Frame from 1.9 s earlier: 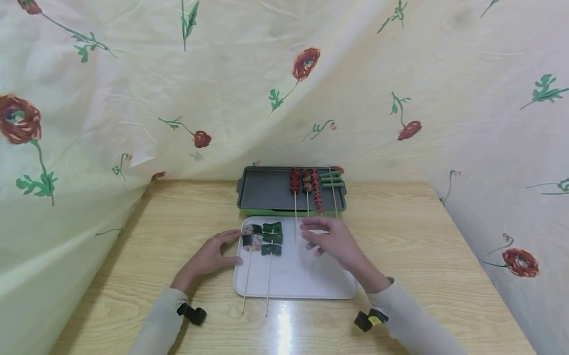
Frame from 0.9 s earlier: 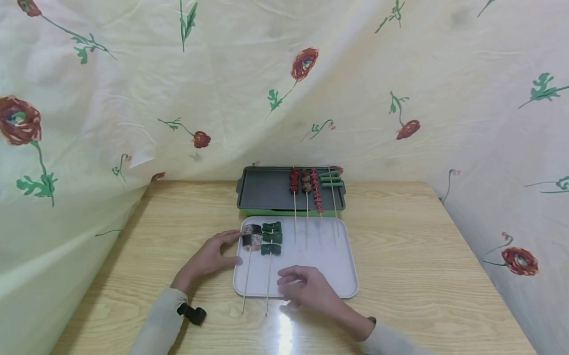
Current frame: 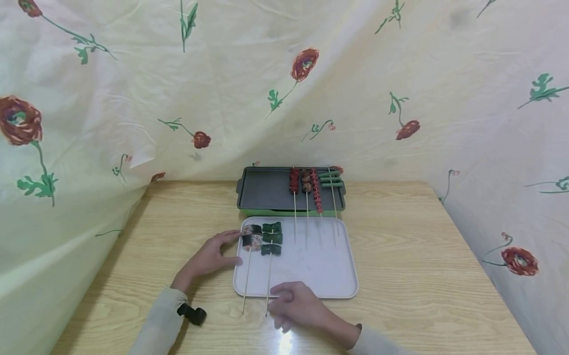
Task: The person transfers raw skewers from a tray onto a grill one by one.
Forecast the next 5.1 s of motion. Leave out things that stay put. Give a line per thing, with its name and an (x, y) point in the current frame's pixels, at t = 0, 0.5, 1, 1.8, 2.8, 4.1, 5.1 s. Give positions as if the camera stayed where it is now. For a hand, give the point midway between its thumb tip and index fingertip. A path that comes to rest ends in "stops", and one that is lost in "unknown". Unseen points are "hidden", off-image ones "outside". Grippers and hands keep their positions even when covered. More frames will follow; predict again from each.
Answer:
green pepper skewer: (271, 239) (272, 239) (273, 238) (278, 240) (271, 213) (278, 179) (280, 181)
right hand: (279, 299) (276, 299) (281, 294) (289, 301) (286, 281) (285, 220) (287, 215)

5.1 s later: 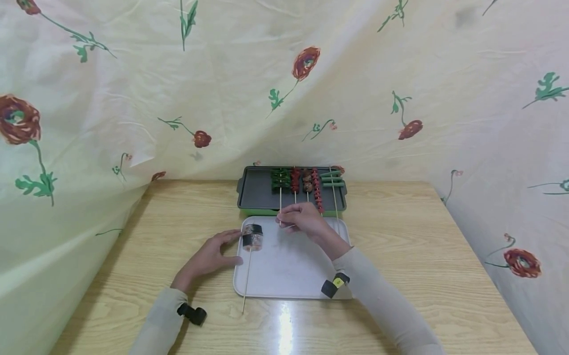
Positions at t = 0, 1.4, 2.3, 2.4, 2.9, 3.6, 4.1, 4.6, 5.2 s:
right hand: (287, 216) (293, 226) (271, 280) (269, 285) (260, 298) (253, 301) (255, 298) (259, 300) (263, 302)

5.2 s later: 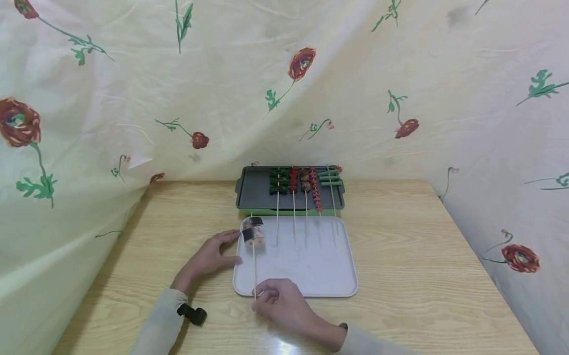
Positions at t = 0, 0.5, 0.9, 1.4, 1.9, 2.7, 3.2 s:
pink and black fish skewer: (253, 233) (253, 214) (254, 195) (258, 182) stops
right hand: (263, 301) (265, 286) (266, 261) (265, 233) (261, 222) stops

